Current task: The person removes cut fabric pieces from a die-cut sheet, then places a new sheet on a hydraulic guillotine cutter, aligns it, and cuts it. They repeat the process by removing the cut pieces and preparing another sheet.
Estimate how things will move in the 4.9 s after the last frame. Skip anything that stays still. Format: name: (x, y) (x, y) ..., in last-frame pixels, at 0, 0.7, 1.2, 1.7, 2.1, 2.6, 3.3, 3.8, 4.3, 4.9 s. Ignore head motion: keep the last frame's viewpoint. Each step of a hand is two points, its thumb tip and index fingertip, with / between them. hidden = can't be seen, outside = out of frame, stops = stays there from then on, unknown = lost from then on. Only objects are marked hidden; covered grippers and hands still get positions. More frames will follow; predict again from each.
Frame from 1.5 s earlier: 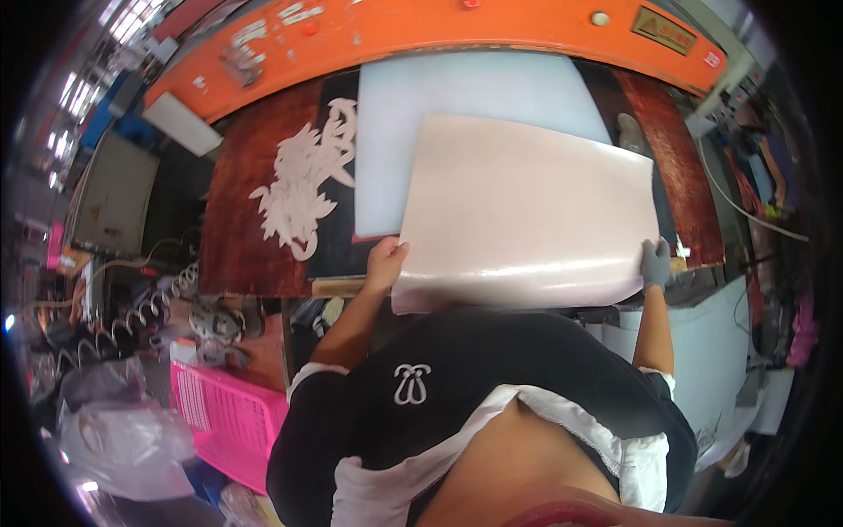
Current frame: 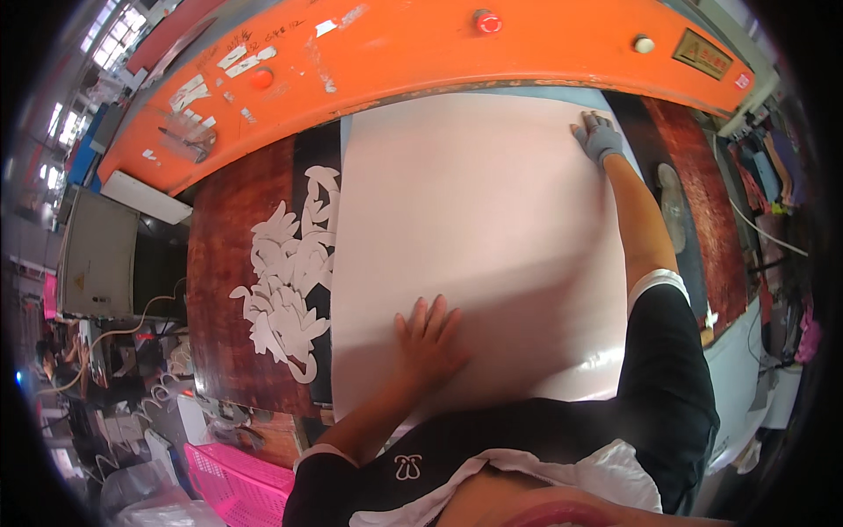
large pale pink sheet: (477, 244) (493, 253) (491, 257) (486, 234) (489, 233) (489, 233) (489, 233) (489, 233) (489, 233) (497, 223)
long pale pink cut piece: hidden hidden hidden hidden hidden (276, 326) (279, 329) (306, 339) (274, 302) hidden
left hand: (466, 350)/(455, 309) (479, 223)/(461, 192) (429, 223)/(414, 194) (316, 336)/(302, 326) (287, 342)/(274, 340) (269, 354)/(268, 353) (281, 361)/(283, 352) (311, 374)/(306, 366) (298, 329)/(288, 322) (408, 315)/(392, 282)
right hand: (574, 127)/(587, 112) (581, 237)/(577, 201) (572, 281)/(581, 247) (572, 244)/(578, 215) (572, 245)/(577, 216) (570, 247)/(577, 218) (570, 256)/(580, 233) (569, 256)/(579, 234) (566, 259)/(577, 237) (548, 227)/(559, 205)

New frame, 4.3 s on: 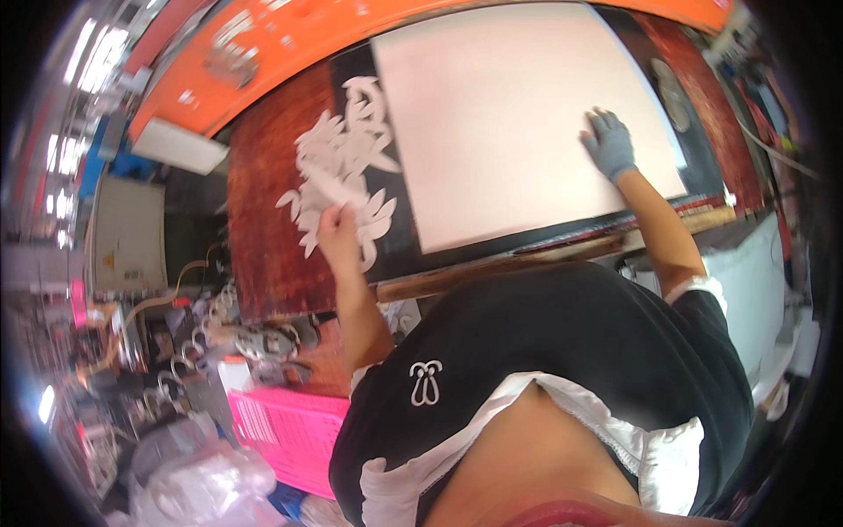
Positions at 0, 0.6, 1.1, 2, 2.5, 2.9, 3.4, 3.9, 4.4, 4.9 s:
large pale pink sheet: (520, 121) (520, 109) (527, 103) (526, 110) stops
sole-shaped metal cutting die: (670, 95) (670, 95) (670, 95) (642, 84) (658, 89) (520, 107) (455, 135) (459, 152) (460, 158) (442, 149)
red and black sliding press table: (520, 241) (520, 241) (520, 241) (520, 241) (520, 241) (520, 241) (520, 241) (520, 241) (520, 241) (504, 216)
left hand: (351, 207)/(341, 204) (454, 189)/(435, 161) (448, 191)/(433, 161) (412, 179)/(396, 165) (427, 183)/(415, 168) (426, 193)/(421, 179) (430, 204)/(415, 184) (415, 119)/(409, 107) (412, 122)/(408, 111) (441, 249)/(439, 243)
right hand: (585, 132)/(592, 113) (565, 108)/(571, 90) (570, 118)/(575, 98) (653, 112)/(666, 104) (662, 97)/(665, 99) (551, 129)/(546, 116) (454, 191)/(461, 149) (461, 204)/(461, 160) (471, 209)/(469, 169) (561, 233)/(569, 233)

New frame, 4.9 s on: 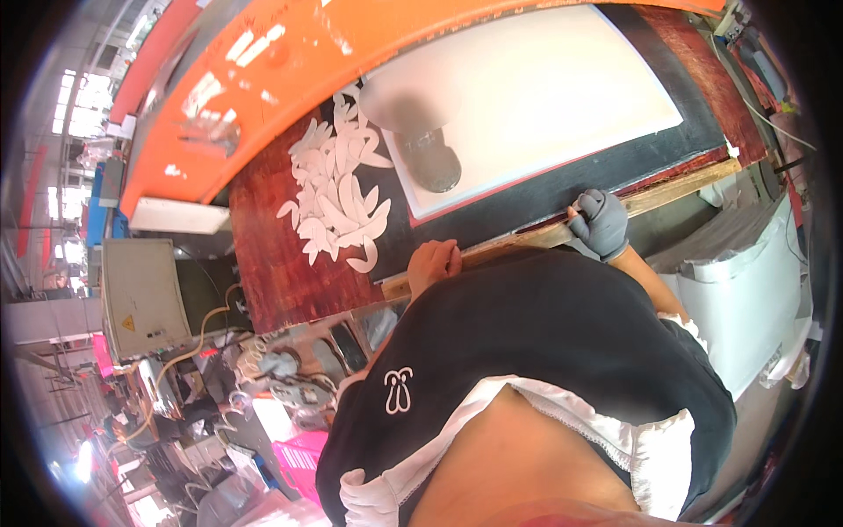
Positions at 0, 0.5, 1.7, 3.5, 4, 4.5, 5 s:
red and black sliding press table: (514, 211) (537, 155) (525, 182) (569, 319) (587, 197) (565, 198) (614, 274)
left hand: (455, 251)/(451, 245) (483, 241)/(474, 247) (476, 250)/(467, 260) (520, 357)/(510, 350) (488, 251)/(481, 263) (467, 228)/(459, 236) (499, 279)/(490, 284)
right hand: (574, 211)/(582, 209) (655, 171)/(651, 170) (617, 204)/(624, 204) (564, 275)/(580, 242) (725, 85)/(714, 84) (598, 188)/(607, 187) (631, 234)/(638, 237)

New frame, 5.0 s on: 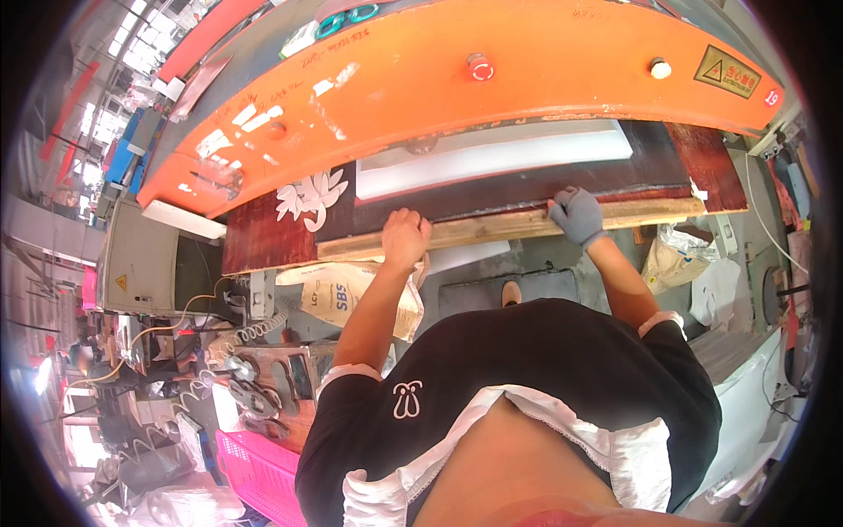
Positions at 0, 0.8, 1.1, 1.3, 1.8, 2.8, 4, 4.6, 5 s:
sole-shaped metal cutting die: (419, 144) (464, 222) (481, 226) (474, 210) (456, 151) hidden (503, 226) (520, 223) (497, 161)
red and black sliding press table: (494, 195) (462, 411) (462, 411) (462, 411) (508, 211) (506, 137) (501, 391) (501, 391) (503, 265)
left hand: (424, 222)/(417, 226) (440, 342)/(420, 313) (440, 334)/(421, 305) (439, 316)/(420, 285) (446, 258)/(439, 253) (419, 171)/(411, 179) (469, 357)/(460, 331) (474, 341)/(460, 316) (452, 239)/(439, 212)
right hand: (549, 204)/(560, 210) (461, 282)/(480, 244) (476, 287)/(493, 247) (471, 269)/(485, 229) (578, 131)/(586, 123) (544, 156)/(556, 158) (501, 291)/(522, 253) (513, 288)/(539, 250) (533, 236)/(544, 218)

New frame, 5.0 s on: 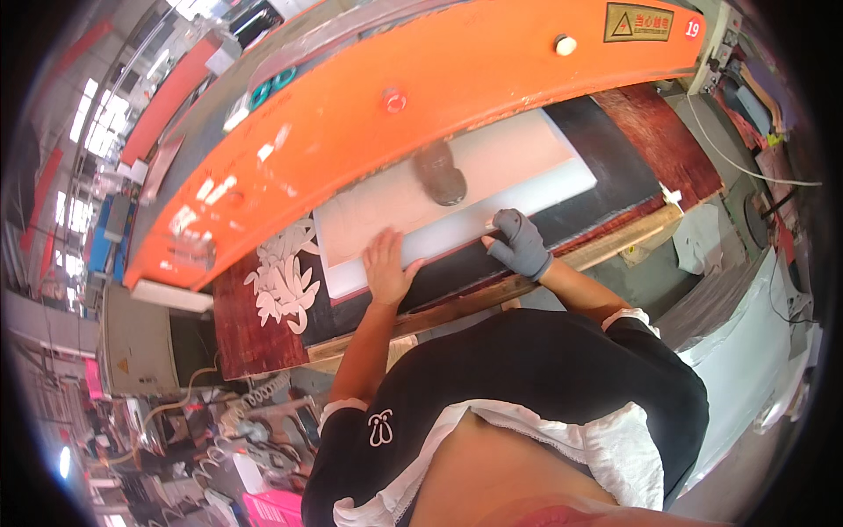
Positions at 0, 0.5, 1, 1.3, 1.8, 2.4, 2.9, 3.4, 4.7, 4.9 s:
sole-shaped metal cutting die: (439, 173) (439, 173) (439, 173) (439, 173) (439, 173) (472, 242) (498, 212) (510, 231) (550, 289) (550, 289)
red and black sliding press table: (468, 270) (443, 170) (438, 171) (438, 178) (482, 270) (513, 346) (513, 346) (513, 346) (526, 343) (526, 347)
left hand: (420, 259)/(401, 237) (422, 195)/(411, 199) (426, 196)/(411, 197) (432, 214)/(409, 202) (475, 330)/(454, 315) (494, 377)/(484, 351) (486, 351)/(471, 323) (488, 358)/(473, 328) (508, 389)/(499, 382) (520, 412)/(510, 410)
right hand: (491, 237)/(496, 217) (560, 76)/(555, 79) (505, 154)/(513, 153) (509, 165)/(516, 162) (566, 263)/(573, 263) (483, 311)/(497, 274) (513, 280)/(528, 239) (520, 290)/(534, 245) (569, 390)/(581, 389) (648, 369)/(647, 364)

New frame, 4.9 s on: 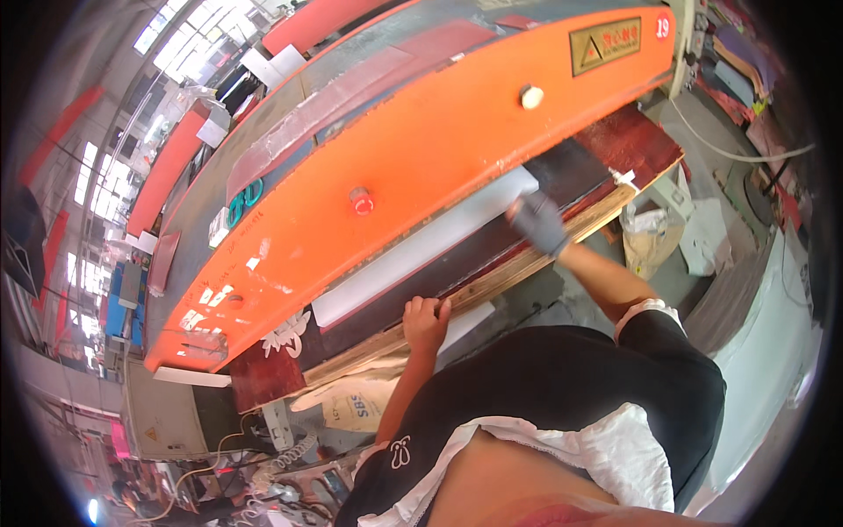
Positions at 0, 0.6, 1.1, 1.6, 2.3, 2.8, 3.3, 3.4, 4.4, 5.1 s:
sole-shaped metal cutting die: (424, 188) (424, 188) (424, 188) (424, 188) (547, 294) (566, 296) (580, 292) (580, 292) hidden hidden
red and black sliding press table: (454, 267) (458, 260) (459, 254) (493, 358) (557, 449) (557, 449) (564, 432) (563, 432) (582, 463) (582, 481)
left hand: (448, 305)/(439, 306) (438, 288)/(429, 293) (452, 296)/(430, 287) (512, 407)/(494, 398) (535, 445)/(521, 418) (533, 444)/(521, 418) (533, 427)/(520, 407) (536, 426)/(524, 406) (539, 482)/(525, 483) (551, 513)/(535, 506)
right hand: (516, 201)/(522, 204) (504, 244)/(514, 236) (506, 242)/(517, 238) (574, 342)/(583, 331) (570, 354)/(578, 320) (580, 353)/(594, 304) (622, 431)/(628, 424) (624, 437)/(629, 433) (625, 473)/(635, 464) (643, 484)/(649, 474)

